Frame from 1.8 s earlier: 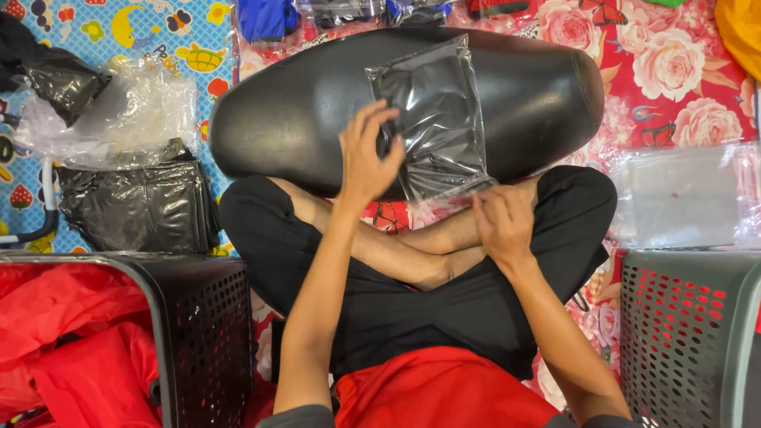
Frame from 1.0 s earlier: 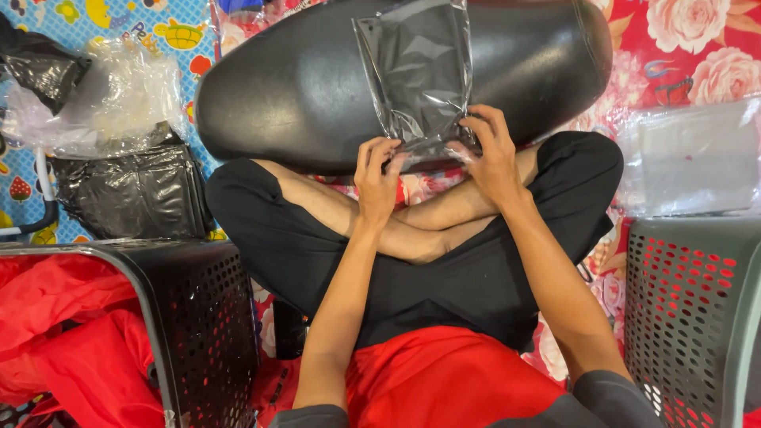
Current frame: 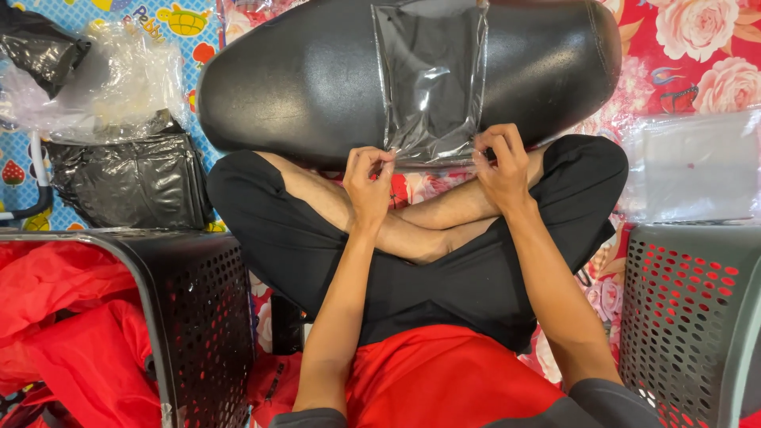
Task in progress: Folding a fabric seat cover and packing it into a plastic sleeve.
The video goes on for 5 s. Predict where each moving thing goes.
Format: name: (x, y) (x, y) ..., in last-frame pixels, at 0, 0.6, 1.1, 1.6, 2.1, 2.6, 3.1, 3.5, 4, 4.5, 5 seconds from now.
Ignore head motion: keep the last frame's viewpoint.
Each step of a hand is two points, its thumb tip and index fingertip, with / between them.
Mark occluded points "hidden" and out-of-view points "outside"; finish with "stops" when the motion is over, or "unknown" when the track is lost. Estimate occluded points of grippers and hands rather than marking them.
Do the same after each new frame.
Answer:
black cover packed in clear plastic sleeve: (432, 81) (437, 84) (401, 72) (401, 70) (401, 73) (402, 72) (409, 75) (449, 62) outside outside outside
left hand: (391, 157)/(388, 160) (416, 135)/(389, 127) (405, 134)/(380, 125) (400, 139)/(376, 129) (399, 139)/(375, 130) (400, 136)/(374, 128) (405, 138)/(385, 129) (402, 138)/(399, 126) (393, 125)/(383, 128) stops
right hand: (476, 138)/(479, 149) (460, 130)/(488, 108) (423, 114)/(460, 78) (369, 108)/(360, 73) (370, 107)/(365, 72) (381, 71)/(387, 28) (439, 111)/(449, 120) (484, 106)/(494, 101) outside outside outside

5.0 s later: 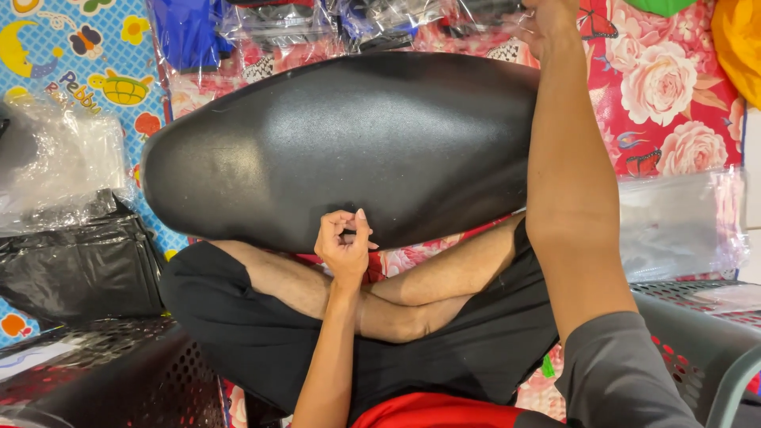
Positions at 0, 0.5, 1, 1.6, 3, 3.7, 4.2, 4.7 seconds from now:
black cover packed in clear plastic sleeve: (490, 14) (486, 15) (510, 21) hidden hidden hidden hidden hidden
black fabric seat cover with elastic hem: hidden hidden hidden outside hidden hidden (595, 284) (528, 228)
left hand: (362, 214)/(350, 218) (367, 214)/(356, 218) (372, 215)/(363, 221) (367, 224)/(366, 235) outside outside (469, 289)/(517, 263) (437, 284)/(429, 226)
right hand: outside (519, 9)/(519, 7) unknown

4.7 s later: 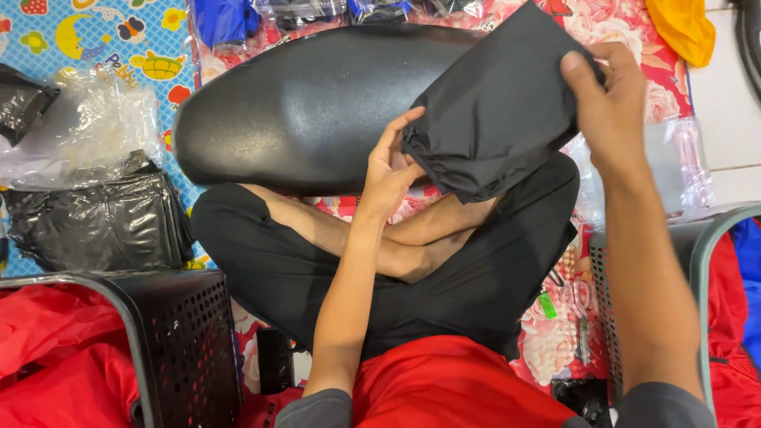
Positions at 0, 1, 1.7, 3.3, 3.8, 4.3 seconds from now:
black fabric seat cover with elastic hem: (499, 107) (538, 169) (493, 147) (432, 125) (389, 69) (424, 118)
left hand: (431, 167)/(421, 114) (405, 177)/(408, 166) (306, 146)/(319, 141) (168, 177)/(150, 124) (160, 125)/(75, 116) (175, 159)/(166, 113)
right hand: (568, 70)/(592, 49) (669, 88)/(658, 77) (672, 114)/(673, 100) unknown

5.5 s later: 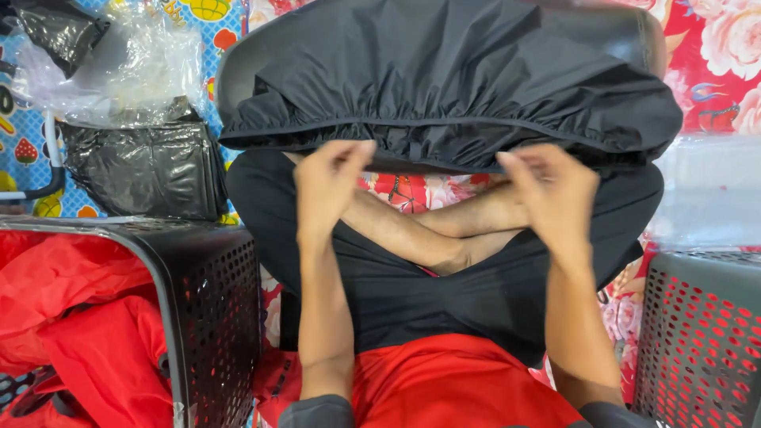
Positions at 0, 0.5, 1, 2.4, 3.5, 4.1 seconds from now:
black fabric seat cover with elastic hem: (446, 86) (447, 86) (449, 88) (446, 98) (434, 111) (451, 108)
small black thread snips: hidden hidden hidden hidden (587, 314) (662, 268)
left hand: (370, 146)/(366, 149) (401, 118)/(401, 119) (398, 135)/(398, 123) (426, 142)/(415, 127) (406, 145)/(396, 136) (422, 144)/(420, 133)
right hand: (500, 160)/(509, 160) (456, 102)/(461, 95) (464, 124)/(459, 124) (462, 133)/(461, 114) (590, 306)/(602, 295) (644, 266)/(678, 252)

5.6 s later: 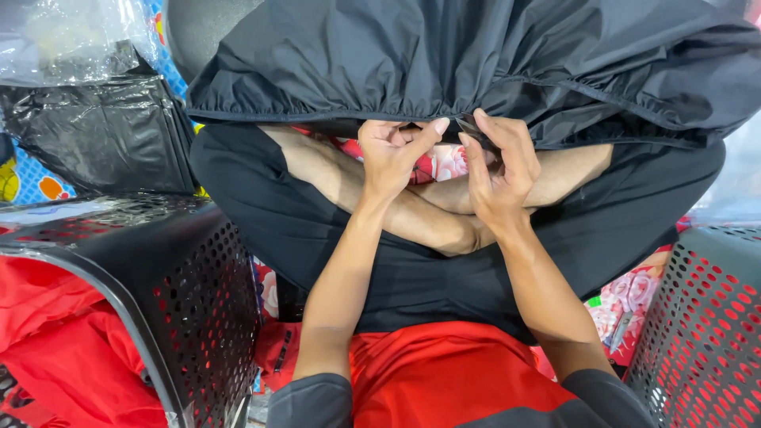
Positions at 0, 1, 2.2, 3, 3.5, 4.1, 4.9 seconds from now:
black fabric seat cover with elastic hem: (464, 65) (457, 68) (449, 71) stops

